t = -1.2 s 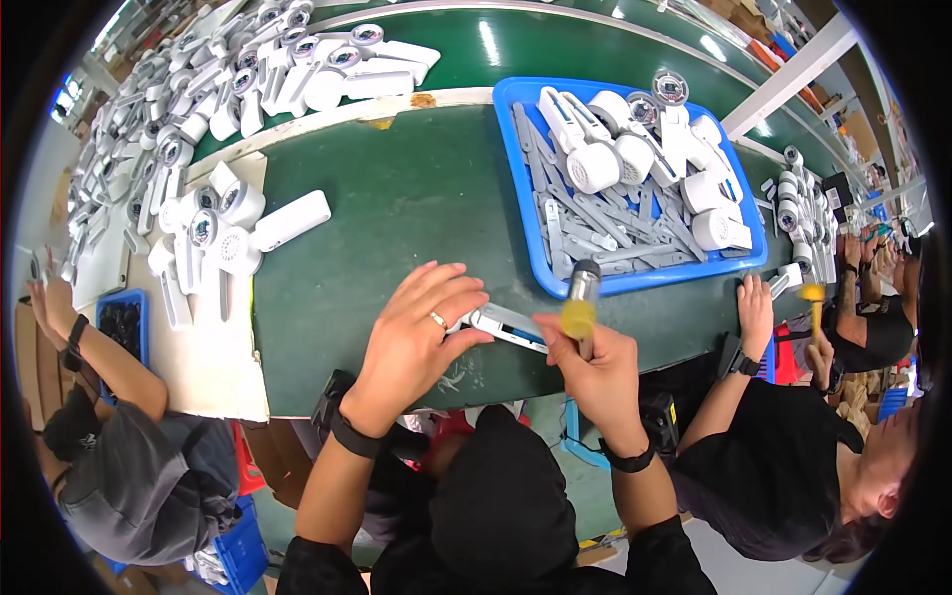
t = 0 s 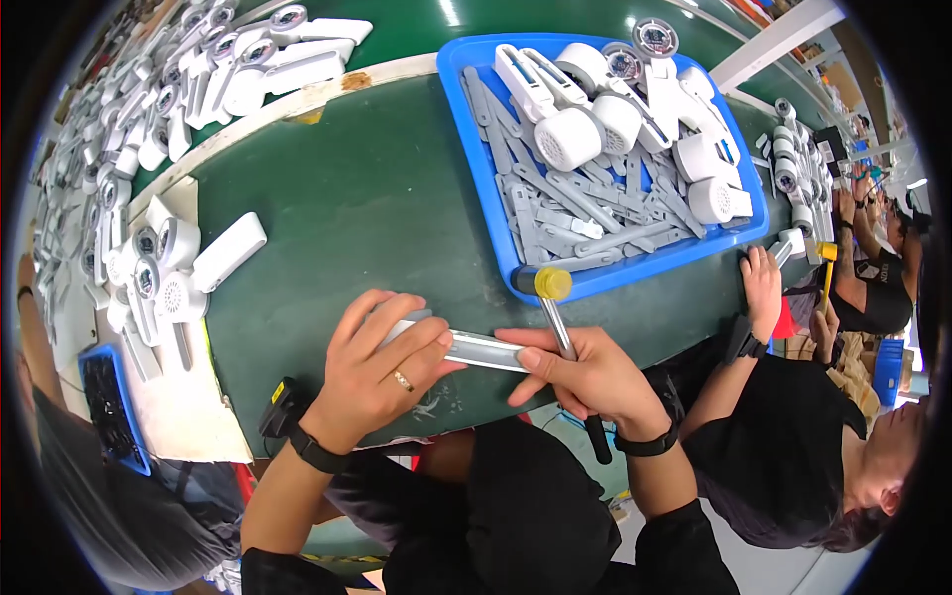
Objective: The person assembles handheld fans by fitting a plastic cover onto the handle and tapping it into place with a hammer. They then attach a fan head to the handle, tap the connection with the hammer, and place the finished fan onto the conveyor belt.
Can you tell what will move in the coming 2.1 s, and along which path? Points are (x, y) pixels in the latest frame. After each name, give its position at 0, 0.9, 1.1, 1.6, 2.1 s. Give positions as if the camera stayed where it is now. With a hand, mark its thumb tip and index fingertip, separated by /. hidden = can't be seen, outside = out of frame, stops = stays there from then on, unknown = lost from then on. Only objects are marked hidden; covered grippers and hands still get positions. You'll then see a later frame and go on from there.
yellow-faced hammer: (553, 314) (568, 328) (637, 288) (647, 127) (603, 171)
white fan handle body: (464, 354) (470, 345) (476, 345) (481, 337) (481, 333)
gray plastic handle cover: (472, 345) (504, 372) (550, 356) outside outside
left hand: (451, 360)/(441, 339) (450, 349)/(446, 320) stops
right hand: (520, 352)/(500, 340) (531, 363)/(537, 334) (568, 330)/(573, 304) (612, 184)/(611, 160) (606, 222)/(610, 202)

